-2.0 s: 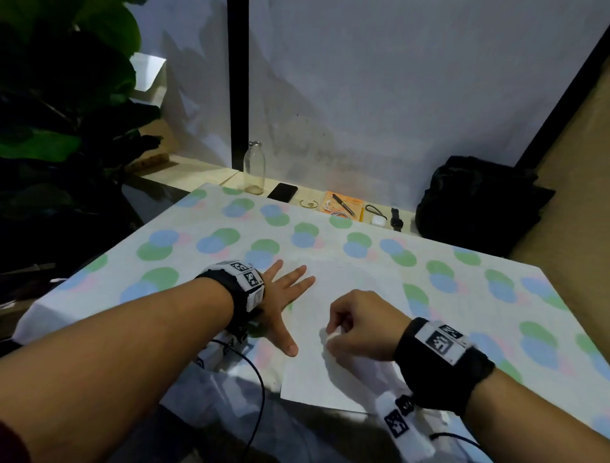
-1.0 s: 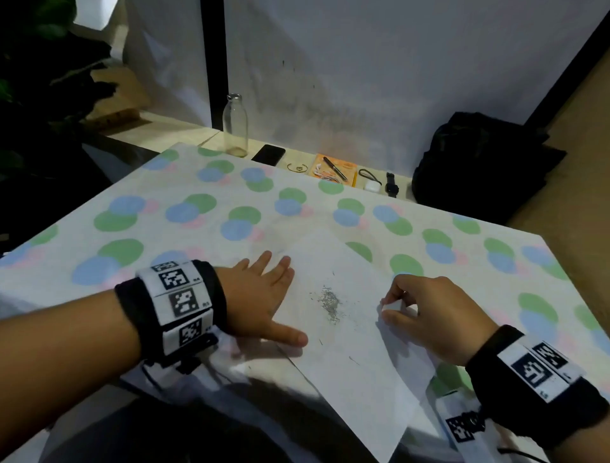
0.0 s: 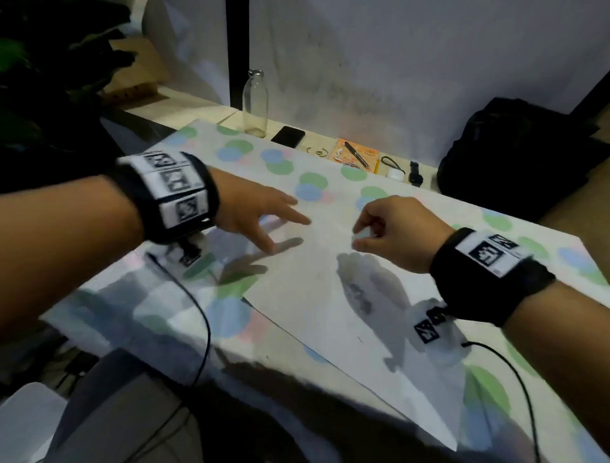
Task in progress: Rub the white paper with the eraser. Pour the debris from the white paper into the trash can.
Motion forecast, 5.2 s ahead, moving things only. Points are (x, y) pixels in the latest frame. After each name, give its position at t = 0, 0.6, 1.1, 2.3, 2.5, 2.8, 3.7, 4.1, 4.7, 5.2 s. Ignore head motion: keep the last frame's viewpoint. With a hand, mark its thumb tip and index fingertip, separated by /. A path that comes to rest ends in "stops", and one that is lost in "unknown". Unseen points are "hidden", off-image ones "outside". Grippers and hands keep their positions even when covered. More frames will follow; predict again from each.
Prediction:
white paper sheet: (357, 320) (357, 320) (357, 320) (357, 320) (347, 307) (385, 329) (393, 318) (379, 312) (357, 301) (348, 301)
small white eraser: (355, 239) hidden hidden hidden hidden hidden (430, 311) (448, 302) hidden hidden
left hand: (277, 253)/(312, 220) (246, 307)/(301, 249) (249, 305)/(301, 242) (249, 306)/(312, 243) (257, 283)/(305, 229) (325, 353)/(294, 268) (411, 335)/(374, 274) (384, 318)/(363, 262) (321, 258)/(309, 213) (276, 272)/(281, 237)
right hand: (353, 243)/(358, 237) (278, 281)/(286, 284) (266, 279)/(269, 277) (370, 259)/(387, 262) (432, 312)/(443, 324) (430, 313)/(440, 330) (432, 306)/(436, 318) (456, 300)/(455, 314) (484, 302)/(485, 307) (444, 312)/(458, 306)

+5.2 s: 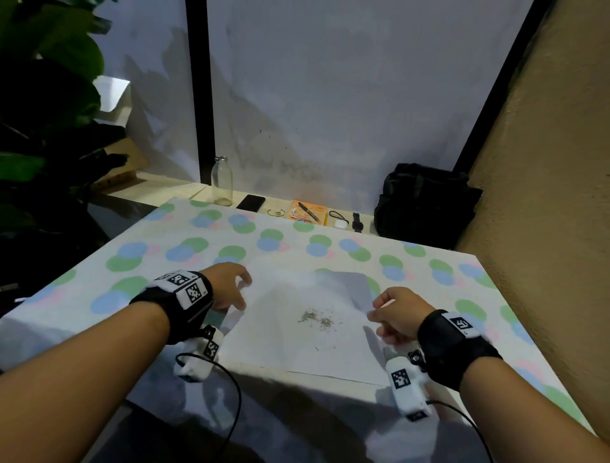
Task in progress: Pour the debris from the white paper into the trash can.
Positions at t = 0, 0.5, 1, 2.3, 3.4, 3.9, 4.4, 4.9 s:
white paper sheet: (303, 322) (286, 329) (170, 358) outside outside outside outside outside
left hand: (245, 306)/(247, 279) (225, 321)/(229, 296) (69, 356)/(85, 327) outside outside unknown
right hand: (373, 318)/(380, 312) (352, 314)/(367, 311) (250, 342)/(239, 335) outside outside outside outside (65, 457)/(31, 459)

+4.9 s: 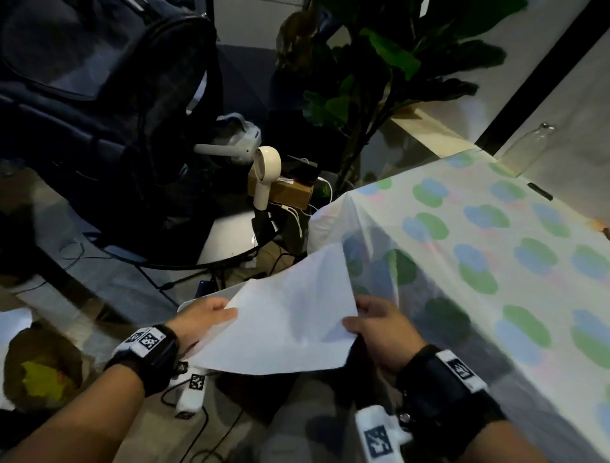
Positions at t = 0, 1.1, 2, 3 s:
white paper sheet: (281, 320) outside outside outside
left hand: (237, 313)/(232, 322) (572, 286)/(563, 278) (561, 304)/(572, 250) (530, 313)/(560, 274)
right hand: (345, 330)/(328, 313) outside outside outside

